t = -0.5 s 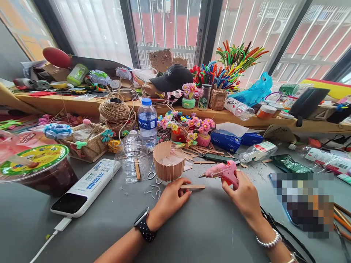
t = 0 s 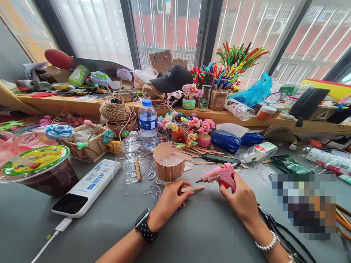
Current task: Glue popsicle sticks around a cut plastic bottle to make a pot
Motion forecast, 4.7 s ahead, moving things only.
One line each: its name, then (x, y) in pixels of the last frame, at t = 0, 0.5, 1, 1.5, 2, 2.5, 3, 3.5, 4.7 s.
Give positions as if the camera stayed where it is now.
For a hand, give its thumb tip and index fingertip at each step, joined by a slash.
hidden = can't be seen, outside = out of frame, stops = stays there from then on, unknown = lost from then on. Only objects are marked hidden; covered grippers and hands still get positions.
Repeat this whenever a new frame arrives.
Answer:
pink hot glue gun: (221, 175) (221, 175) (218, 177) (215, 178) (215, 178) (215, 178) (216, 178) (217, 178) (220, 177)
right hand: (222, 183)/(227, 179) (221, 184)/(227, 182) (221, 185)/(225, 183) (221, 186)/(222, 184) (220, 187)/(221, 184) (221, 187)/(220, 183) (222, 186)/(221, 180) (223, 186)/(222, 181) (229, 184)/(225, 176)

